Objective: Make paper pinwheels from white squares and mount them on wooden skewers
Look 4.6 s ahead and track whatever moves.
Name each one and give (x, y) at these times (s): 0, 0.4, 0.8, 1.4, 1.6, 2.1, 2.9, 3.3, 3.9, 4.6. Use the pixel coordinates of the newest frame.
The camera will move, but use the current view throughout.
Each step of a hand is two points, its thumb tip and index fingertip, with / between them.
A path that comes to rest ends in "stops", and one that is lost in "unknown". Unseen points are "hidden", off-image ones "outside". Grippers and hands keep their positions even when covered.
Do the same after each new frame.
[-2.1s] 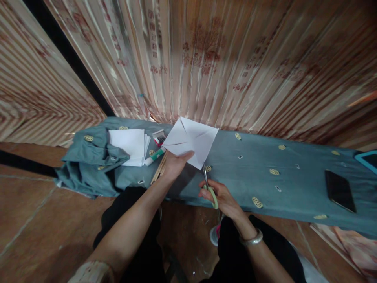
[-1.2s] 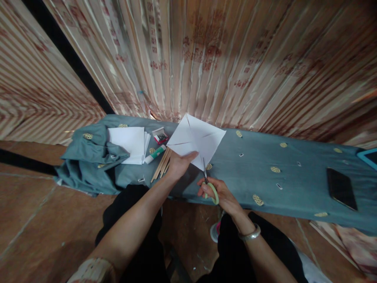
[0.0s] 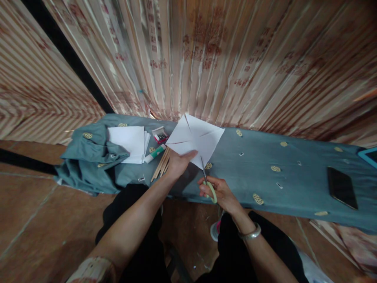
white paper square with diagonal cuts: (195, 139) (194, 139) (197, 142) (200, 144) (200, 144) (201, 146) (203, 147) (203, 148) (201, 148) (194, 147)
green-handled scissors: (207, 182) (207, 181) (207, 180) (208, 180) (208, 180) (209, 178) (210, 178) (210, 177) (210, 178) (226, 176)
left hand: (198, 151)/(189, 140) (197, 150)/(189, 140) (200, 154)/(193, 143) (201, 155)/(194, 147) (201, 156)/(195, 147) (203, 158)/(196, 149) (204, 160)/(199, 154) (204, 161)/(198, 154) (204, 160)/(198, 154) (197, 158)/(191, 149)
right hand: (198, 185)/(199, 188) (197, 186)/(199, 188) (198, 184)/(199, 185) (198, 185)/(199, 184) (198, 184)/(200, 184) (198, 185)/(200, 184) (199, 183)/(200, 183) (199, 183)/(200, 183) (199, 183)/(201, 184) (219, 181)/(225, 177)

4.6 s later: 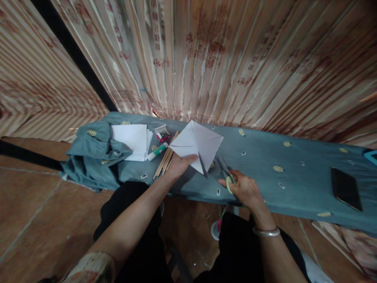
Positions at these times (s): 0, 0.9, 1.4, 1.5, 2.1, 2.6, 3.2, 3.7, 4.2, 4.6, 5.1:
white paper square with diagonal cuts: (196, 145) (204, 162) stops
green-handled scissors: (227, 175) (241, 167) stops
green and white glue stick: (160, 150) (160, 150) (160, 150) (160, 150) (160, 150) (160, 150) (159, 151) (173, 147) (202, 156) (212, 153) (217, 153)
white glue stick cap: (151, 156) (151, 156) (151, 156) (151, 156) (151, 156) (151, 156) hidden hidden (189, 159) (175, 150) (157, 152)
left hand: (199, 156)/(193, 147) (192, 168)/(186, 148) (201, 178)/(205, 166) (201, 178)/(203, 166) (199, 179)/(200, 168) (199, 178)/(200, 168) (156, 157)/(156, 151) (168, 154)/(169, 148) (194, 164)/(194, 156) (180, 152)/(179, 150) (161, 154)/(163, 149)
right hand: (221, 180)/(227, 176) (243, 174)/(247, 168) (212, 168)/(206, 160) (209, 168)/(203, 160) (219, 166)/(218, 162) (218, 162)/(219, 159) (216, 160)/(216, 156) (212, 158)/(210, 155) (201, 153)/(198, 153) (215, 147)/(210, 151) (221, 146)/(216, 150)

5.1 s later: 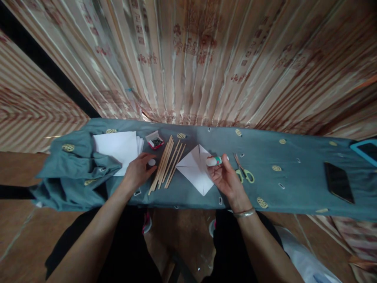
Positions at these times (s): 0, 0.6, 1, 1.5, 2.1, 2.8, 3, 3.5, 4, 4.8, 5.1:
green and white glue stick: (217, 160) (224, 159) (219, 163) (216, 165) (214, 167) (210, 170) (210, 171) (212, 172) (215, 172) (215, 169) (213, 168)
left hand: (156, 165)/(157, 158) (196, 180)/(200, 168) (206, 191)/(208, 174) stops
right hand: (221, 152)/(217, 157) (225, 154)/(224, 158) (213, 161)/(215, 161) (208, 166)/(212, 161) (205, 167)/(209, 163) (203, 171)/(204, 165) (203, 172)/(204, 166) (205, 174)/(205, 168) (207, 173)/(208, 168) (206, 170)/(208, 164) (204, 170)/(206, 164)

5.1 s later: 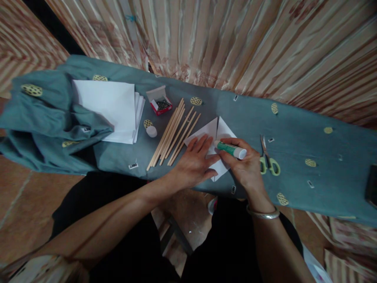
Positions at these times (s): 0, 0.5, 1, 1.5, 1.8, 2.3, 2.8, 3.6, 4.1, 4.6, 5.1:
green and white glue stick: (231, 149) (231, 152) (231, 150) (247, 140) (244, 141) (227, 142) (208, 148) (207, 150) (204, 153) (154, 128) (154, 133)
white glue stick cap: (152, 131) (152, 131) (152, 131) (152, 131) (154, 131) (158, 131) (186, 141) (191, 145) (186, 150) (135, 133) hidden
left hand: (216, 175)/(218, 158) (215, 174)/(218, 158) (214, 174)/(220, 156) (214, 171)/(221, 155) (167, 137)/(169, 124) (161, 137)/(162, 129) (187, 142)/(184, 135) (192, 151)/(187, 139) (192, 159)/(191, 144) (149, 134)/(146, 127) (154, 143)/(155, 133)
right hand: (219, 150)/(222, 143) (220, 153)/(222, 146) (220, 150)/(223, 144) (249, 138)/(246, 139) (254, 135)/(242, 138) (234, 141)/(230, 139) (215, 148)/(214, 143) (210, 151)/(209, 145) (202, 154)/(201, 147) (222, 147)/(218, 138) (233, 154)/(230, 145)

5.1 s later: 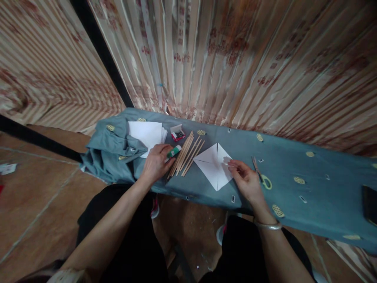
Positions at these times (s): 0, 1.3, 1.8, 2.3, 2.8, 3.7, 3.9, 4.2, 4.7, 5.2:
left hand: (174, 159)/(175, 152) (208, 183)/(210, 185) (207, 183)/(211, 182) (208, 181)/(211, 180) (208, 180)/(212, 180) (207, 183)/(210, 181) (207, 183)/(209, 183) stops
right hand: (229, 167)/(228, 162) (217, 183)/(216, 182) (213, 177)/(212, 178) (216, 178)/(213, 177) (217, 179)/(212, 175) (215, 183)/(207, 171) (215, 182)/(206, 172) (214, 184)/(205, 170) (231, 171)/(229, 160) (236, 170)/(233, 165)

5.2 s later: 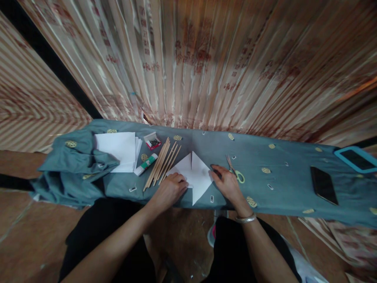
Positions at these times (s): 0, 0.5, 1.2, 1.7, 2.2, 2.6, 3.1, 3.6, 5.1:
left hand: (186, 187)/(187, 187) (181, 181)/(187, 177) (197, 199)/(196, 197) (196, 197)/(195, 197) (195, 200)/(195, 200) (196, 203)/(196, 203) (195, 201)/(196, 199) (195, 201)/(201, 196) (195, 201)/(199, 199)
right hand: (212, 171)/(210, 166) (212, 179)/(210, 174) (216, 185)/(214, 182) (219, 192)/(209, 189) (210, 193)/(208, 192) (203, 188)/(204, 190) (203, 186)/(201, 188) (202, 185)/(201, 187) (202, 185)/(197, 182)

